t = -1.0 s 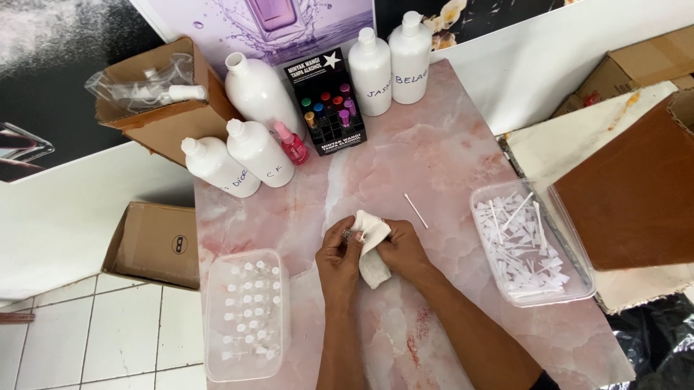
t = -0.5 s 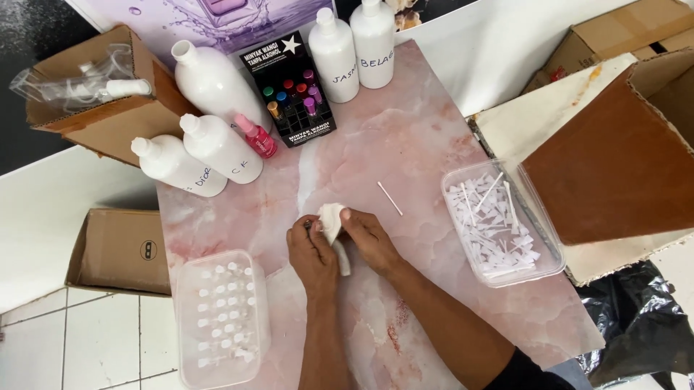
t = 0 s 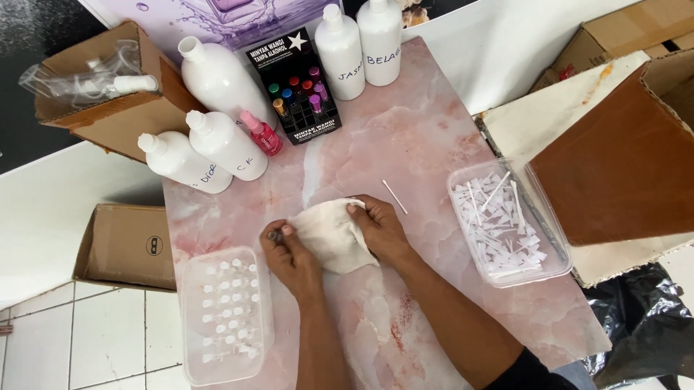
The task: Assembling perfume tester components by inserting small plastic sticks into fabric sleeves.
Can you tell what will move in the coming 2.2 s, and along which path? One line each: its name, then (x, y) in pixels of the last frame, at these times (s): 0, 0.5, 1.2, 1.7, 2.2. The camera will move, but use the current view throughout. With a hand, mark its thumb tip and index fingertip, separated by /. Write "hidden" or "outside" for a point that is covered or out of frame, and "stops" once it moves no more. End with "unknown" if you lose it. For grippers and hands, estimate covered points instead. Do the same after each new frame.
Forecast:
thin white plastic stick: (395, 196) (395, 196) (346, 212) (338, 220) (333, 222)
small clear glass vial: (275, 235) (295, 228) (321, 220) stops
left hand: (282, 227)/(280, 223) (297, 223)/(302, 214) (318, 223)/(324, 213) (331, 223)/(325, 208) (322, 219)/(319, 204)
right hand: (352, 205)/(341, 208) (380, 201)/(392, 178) (363, 207)/(358, 210) (348, 220)/(345, 221) (344, 221)/(333, 224)

